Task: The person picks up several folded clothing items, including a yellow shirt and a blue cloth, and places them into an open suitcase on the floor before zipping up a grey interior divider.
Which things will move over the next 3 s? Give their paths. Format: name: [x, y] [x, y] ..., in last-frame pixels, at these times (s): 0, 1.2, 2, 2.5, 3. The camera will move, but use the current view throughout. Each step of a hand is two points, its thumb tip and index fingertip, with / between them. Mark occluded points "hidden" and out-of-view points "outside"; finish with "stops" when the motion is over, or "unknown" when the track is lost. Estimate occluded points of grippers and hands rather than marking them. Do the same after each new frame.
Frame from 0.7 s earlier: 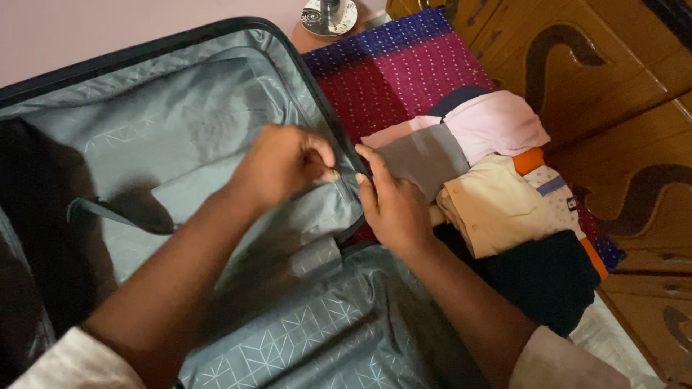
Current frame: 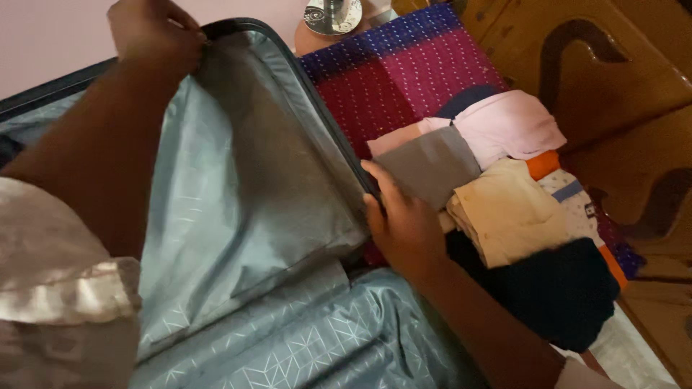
grey fabric suitcase divider: [243, 189] [202, 193] [199, 189] [198, 191] [191, 194]
left hand: [204, 36]/[198, 36] [86, 98]/[86, 100] [50, 105]/[42, 110] outside outside
right hand: [368, 196]/[368, 161] [254, 46]/outside [246, 60]/[242, 22] [247, 63]/[244, 23] [244, 68]/[238, 27]

